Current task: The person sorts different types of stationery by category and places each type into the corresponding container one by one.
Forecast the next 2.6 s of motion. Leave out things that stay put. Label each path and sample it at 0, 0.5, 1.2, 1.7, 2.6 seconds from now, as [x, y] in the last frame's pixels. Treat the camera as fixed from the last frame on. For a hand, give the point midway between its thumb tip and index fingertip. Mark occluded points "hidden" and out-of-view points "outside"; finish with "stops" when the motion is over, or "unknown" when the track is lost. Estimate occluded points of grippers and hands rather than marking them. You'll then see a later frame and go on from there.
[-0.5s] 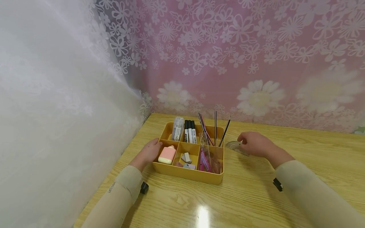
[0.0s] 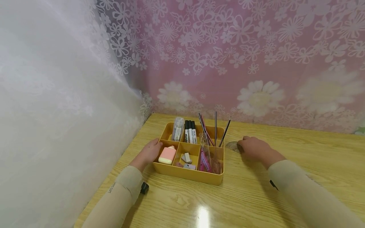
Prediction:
clear plastic protractor: [235, 147] [234, 147] [232, 147] [238, 147] [213, 152]
right hand: [242, 150] [243, 151] [241, 150] [243, 144] [213, 143]

